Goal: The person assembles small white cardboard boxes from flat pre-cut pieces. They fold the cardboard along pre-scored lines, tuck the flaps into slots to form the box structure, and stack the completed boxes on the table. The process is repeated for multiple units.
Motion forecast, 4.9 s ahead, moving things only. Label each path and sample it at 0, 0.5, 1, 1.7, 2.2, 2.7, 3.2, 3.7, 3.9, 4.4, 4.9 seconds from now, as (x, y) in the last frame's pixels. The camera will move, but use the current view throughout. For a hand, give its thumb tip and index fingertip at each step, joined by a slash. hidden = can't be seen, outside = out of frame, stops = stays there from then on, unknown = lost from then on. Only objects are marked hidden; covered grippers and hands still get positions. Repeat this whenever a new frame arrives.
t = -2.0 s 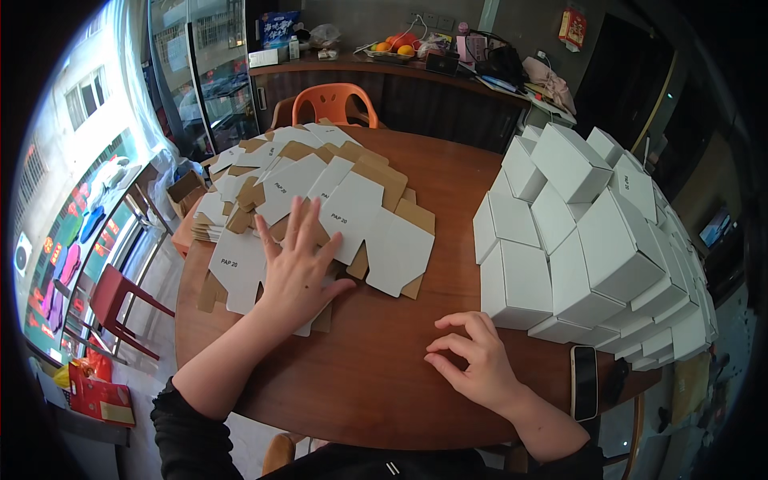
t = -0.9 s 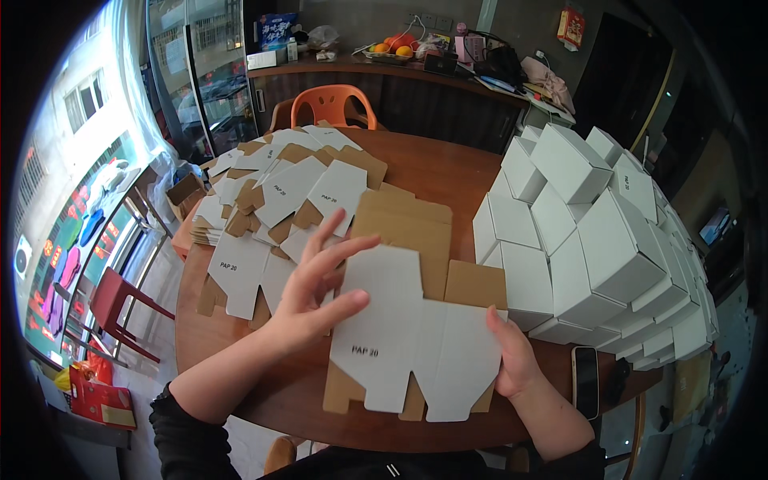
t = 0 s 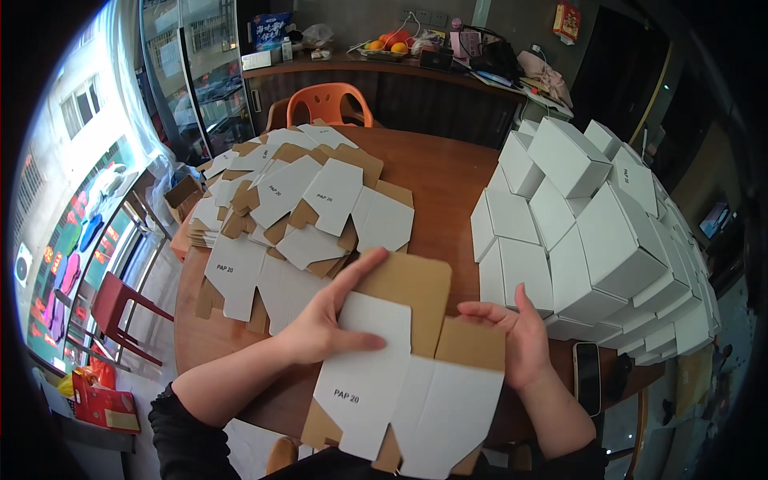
white cardboard folding box: (406, 366) (410, 385) (413, 389) (415, 385) (398, 340) (395, 335) (387, 319) (384, 300) (383, 300) (399, 292) (397, 301)
left hand: (380, 342)/(380, 248) (393, 371)/(403, 277) unknown
right hand: (514, 286)/(465, 307) (461, 322)/(432, 332) (455, 306)/(424, 319) (459, 301)/(429, 304) (489, 286)/(447, 298) (473, 299)/(442, 301) (472, 307)/(443, 318) (462, 321)/(439, 327) (459, 322)/(437, 327) (474, 299)/(450, 301) (464, 310)/(445, 294)

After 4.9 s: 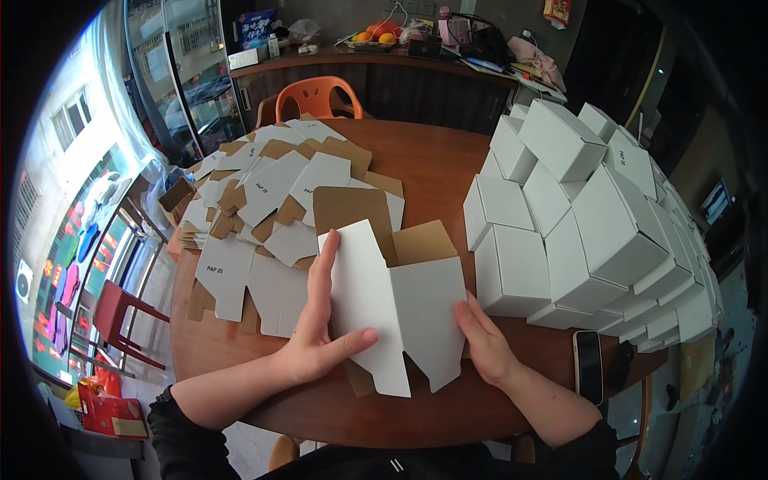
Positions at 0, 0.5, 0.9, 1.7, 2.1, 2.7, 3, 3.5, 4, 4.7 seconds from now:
white cardboard folding box: (389, 294) (389, 311) (382, 320) (400, 304) (400, 301) (399, 308) (399, 297) (383, 315) (414, 327) (416, 334)
left hand: (374, 335)/(326, 234) (356, 347)/(338, 256) (333, 353)/(378, 313) (308, 306)/(352, 294) (310, 305)/(352, 291) (304, 308)/(354, 292) (306, 293)/(347, 284) (318, 313)/(358, 284) (381, 355)/(359, 254) (384, 357)/(391, 291)
right hand: (458, 301)/(439, 284) (463, 335)/(441, 280) (435, 357)/(464, 273) (456, 320)/(444, 307) (463, 311)/(441, 314) (470, 318)/(441, 323) (474, 314)/(442, 313) (460, 304)/(430, 301) unknown

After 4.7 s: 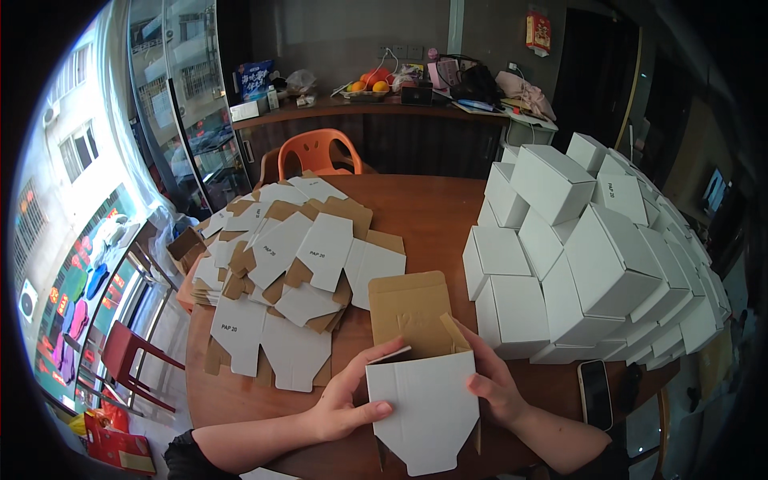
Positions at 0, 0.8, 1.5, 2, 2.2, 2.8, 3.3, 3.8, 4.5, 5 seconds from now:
white cardboard folding box: (421, 384) (429, 394) (422, 384) (415, 373) (414, 371) (424, 383) (419, 383) (412, 387) (404, 369) (409, 376)
left hand: (392, 407)/(397, 346) (398, 415)/(406, 363) (394, 397)/(402, 345) (383, 377)/(396, 330) (382, 373)/(392, 328) (402, 401)/(391, 347) (388, 396)/(391, 351) (374, 395)/(384, 359) (375, 383)/(370, 327) (381, 398)/(376, 350)
right hand: (466, 380)/(453, 319) (466, 391)/(443, 362) (457, 390)/(438, 357) (448, 372)/(436, 339) (451, 367)/(439, 330) (468, 373)/(438, 342) (459, 374)/(447, 342) (448, 381)/(437, 356) (449, 367)/(439, 331) (455, 369)/(434, 346)

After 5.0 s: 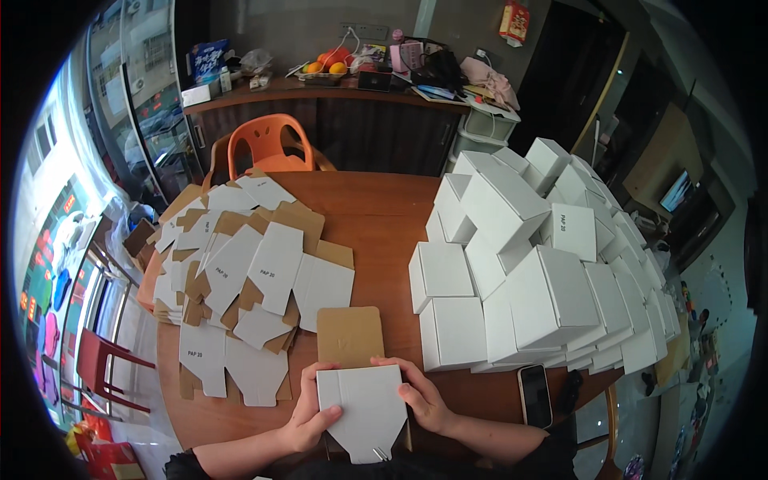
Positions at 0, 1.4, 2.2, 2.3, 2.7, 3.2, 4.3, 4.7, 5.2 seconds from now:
white cardboard folding box: (360, 390) (368, 383) (375, 391) (373, 391) (373, 391) (377, 393) (364, 390) stops
left hand: (337, 410)/(329, 365) (336, 418)/(340, 357) (356, 451)/(368, 388) (356, 449)/(365, 385) (356, 446)/(365, 383) (360, 438)/(366, 386) (356, 422)/(355, 376) (357, 416)/(338, 352) (357, 409)/(339, 348)
right hand: (400, 385)/(382, 360) (417, 382)/(412, 338) (408, 456)/(384, 378) (403, 452)/(381, 379) (403, 442)/(380, 380) (395, 440)/(377, 411) (396, 427)/(378, 378) (390, 417)/(397, 351) (392, 412)/(397, 355)

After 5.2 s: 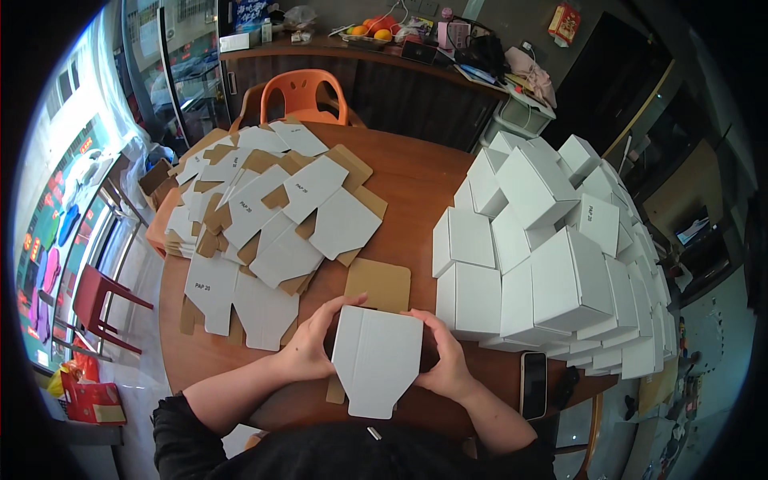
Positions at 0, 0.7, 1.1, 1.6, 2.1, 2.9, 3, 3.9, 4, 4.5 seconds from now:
white cardboard folding box: (376, 343) (376, 357) (373, 341) (382, 352) (364, 356) (351, 359) (356, 357) (359, 359) (359, 358) (367, 359)
left hand: (362, 365)/(355, 298) (358, 380)/(354, 319) (359, 373)/(348, 293) (344, 383)/(359, 307) (316, 355)/(345, 321) (302, 356)/(331, 331) (304, 355)/(336, 326) (311, 344)/(331, 324) (314, 344)/(332, 325) (334, 355)/(346, 333)
right hand: (396, 373)/(412, 314) (395, 383)/(416, 322) (399, 374)/(415, 301) (423, 394)/(414, 305) (403, 396)/(392, 316) (396, 395)/(378, 322) (398, 393)/(382, 318) (398, 364)/(390, 312) (398, 354)/(385, 315) (398, 359)/(370, 327)

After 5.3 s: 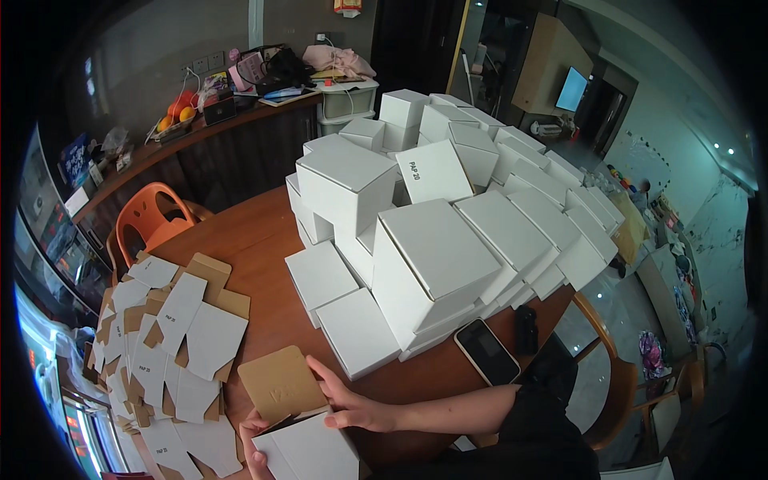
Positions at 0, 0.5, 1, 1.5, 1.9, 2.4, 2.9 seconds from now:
white cardboard folding box: (302, 436) (308, 451) (312, 451) (316, 464) (321, 467) (295, 455) (274, 411)
left hand: (263, 458)/(269, 427) (259, 455)/(275, 430) (257, 448)/(266, 417) (274, 476)/(255, 423) (278, 479)/(255, 429) (235, 462)/(234, 432) (215, 453)/(194, 428)
right hand: (324, 415)/(308, 362) (330, 423)/(304, 417) (301, 428)/(287, 418) (297, 436)/(280, 424) (303, 437)/(285, 433) (352, 446)/(343, 420) (522, 327)/(537, 319)

